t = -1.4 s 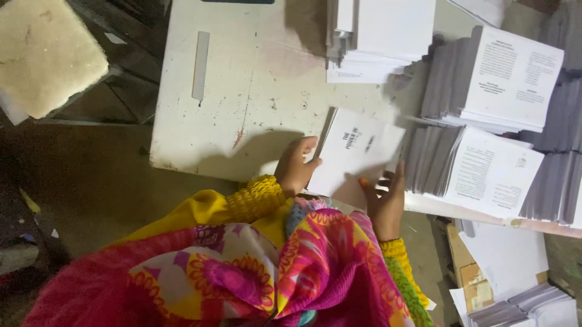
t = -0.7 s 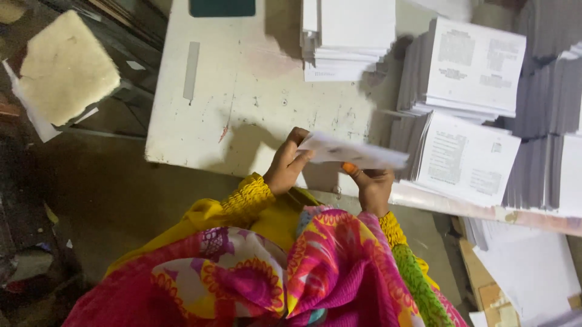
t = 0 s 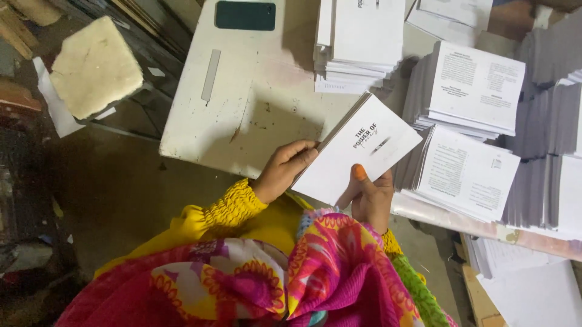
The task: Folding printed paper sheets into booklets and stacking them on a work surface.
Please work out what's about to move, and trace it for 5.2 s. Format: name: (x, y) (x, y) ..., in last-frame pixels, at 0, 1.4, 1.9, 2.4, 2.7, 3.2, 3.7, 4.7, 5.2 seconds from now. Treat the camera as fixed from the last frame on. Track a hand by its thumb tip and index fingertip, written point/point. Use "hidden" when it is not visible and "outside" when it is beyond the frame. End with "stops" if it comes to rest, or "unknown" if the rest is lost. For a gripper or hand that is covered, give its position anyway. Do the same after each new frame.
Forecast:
booklet of folded sheets titled The Power of Focus: (358, 149) (372, 167) (368, 166) (365, 162) (365, 148) (340, 149) (337, 88) (350, 16) (350, 16)
left hand: (313, 148)/(323, 151) (337, 174)/(348, 170) (338, 174)/(350, 173) (341, 172)/(351, 165) (335, 159)/(332, 141) (321, 156)/(303, 133) (323, 58)/(321, 37) (275, 52)/(270, 23) (512, 196)/(530, 180)
right hand: (357, 162)/(371, 155) (354, 175)/(350, 158) (353, 177)/(348, 160) (361, 173)/(361, 157) (359, 161)/(377, 147) (332, 171)/(348, 158) (352, 102)/(355, 100) (354, 121)/(345, 122) (496, 285)/(495, 274)

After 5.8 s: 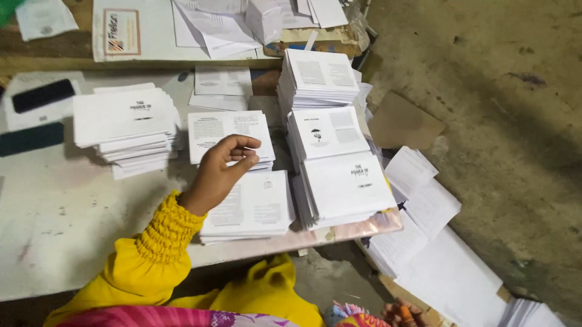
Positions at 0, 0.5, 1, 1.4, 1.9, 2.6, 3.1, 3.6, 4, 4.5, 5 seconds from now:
bundle of folded text pages: (322, 71) (322, 71) (322, 71) (322, 71) (322, 71) (329, 69) (347, 44) (367, 10) (364, 21) (337, 57) (340, 55)
left hand: (257, 158)/(258, 147) (264, 98)/(262, 84) (320, 104)/(323, 74) (317, 103)/(315, 76) (317, 103)/(311, 78) (317, 96)/(313, 78) (313, 66)/(317, 53) (338, 17)/(303, 24) (322, 21)/(312, 3) (306, 73)/(290, 69) (308, 68)/(292, 65)
right hand: (416, 307)/(400, 299) (406, 170)/(399, 165) (414, 113)/(398, 110) (385, 96)/(373, 92) (379, 95)/(369, 91) (377, 97)/(369, 91) (386, 87)/(383, 81) (358, 58)/(390, 23) (371, 51)/(372, 41) (347, 78)/(346, 77) (366, 58)/(354, 71)

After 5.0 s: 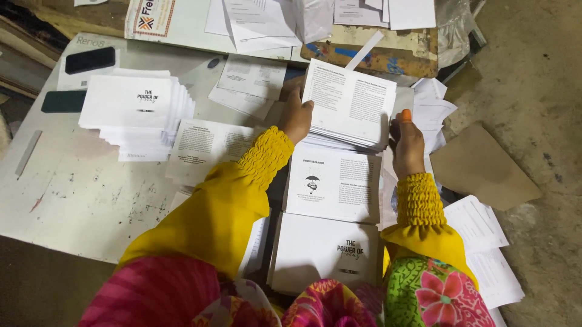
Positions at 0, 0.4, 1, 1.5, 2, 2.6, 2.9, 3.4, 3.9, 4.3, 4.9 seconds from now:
gathered folded sheets with The Power of Focus title page: (327, 254) (327, 254) (327, 254) (328, 260) (339, 242) (299, 228) (325, 152) (332, 174) (334, 180) (331, 178) (324, 154)
left hand: (316, 100)/(303, 87) (316, 108)/(303, 94) (329, 263)/(341, 240) (330, 313)/(326, 271) (283, 248)/(285, 241) (288, 257)/(300, 253) (293, 203)/(303, 179) (331, 204)/(336, 191) (345, 218)/(338, 194) (345, 217)/(341, 189) (305, 196)/(302, 207)
right hand: (402, 104)/(389, 113) (396, 123)/(394, 123) (387, 280)/(384, 255) (366, 297)/(366, 287) (401, 278)/(400, 272) (338, 252)/(340, 255) (386, 210)/(385, 194) (374, 206)/(374, 193) (374, 215)/(373, 200) (379, 198)/(378, 194) (328, 204)/(347, 189)

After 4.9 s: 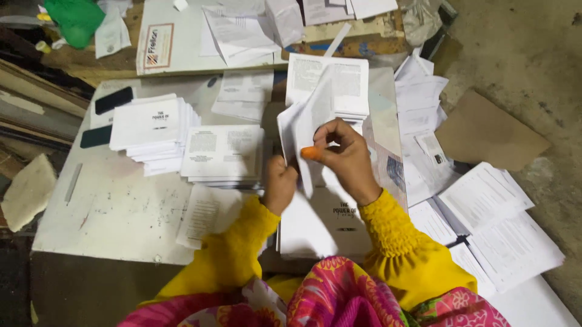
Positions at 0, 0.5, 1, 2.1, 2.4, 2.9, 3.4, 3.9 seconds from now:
gathered folded sheets with The Power of Focus title page: (306, 127) (286, 117) (329, 75) (260, 48) (229, 115) (241, 164) (150, 160) (203, 205)
left hand: (296, 165)/(294, 173) (276, 134)/(277, 129) (327, 91)/(335, 82) (229, 90)/(222, 74) (217, 126)/(213, 112) (254, 191)/(257, 185) (143, 199)/(148, 196) (198, 219)/(207, 216)
right hand: (302, 152)/(316, 138) (338, 107)/(329, 111) (363, 107)/(362, 96) (370, 97)/(372, 79) (362, 81)/(357, 80) (229, 185)/(248, 176) (241, 211)/(240, 206) (232, 245)/(230, 235)

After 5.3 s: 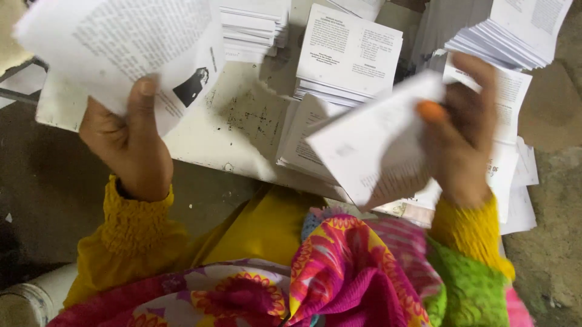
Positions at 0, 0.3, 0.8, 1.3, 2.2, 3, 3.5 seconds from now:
gathered folded sheets with The Power of Focus title page: (127, 50) (226, 58) (345, 132) (347, 127) (292, 73) (356, 47) (366, 17)
single folded text sheet: (382, 141) (324, 139) hidden hidden hidden hidden hidden
left hand: (151, 76)/(144, 116) (208, 101)/(210, 111) (334, 155)/(346, 146) (329, 144)/(341, 135) (284, 103)/(283, 96) (365, 84)/(359, 60) (345, 28)/(354, 23)
right hand: (420, 106)/(455, 62) (329, 110)/(328, 83) (361, 174)/(361, 168) (401, 162)/(399, 155) (337, 94)/(335, 91) (388, 90)/(393, 80) (422, 77)/(421, 66)

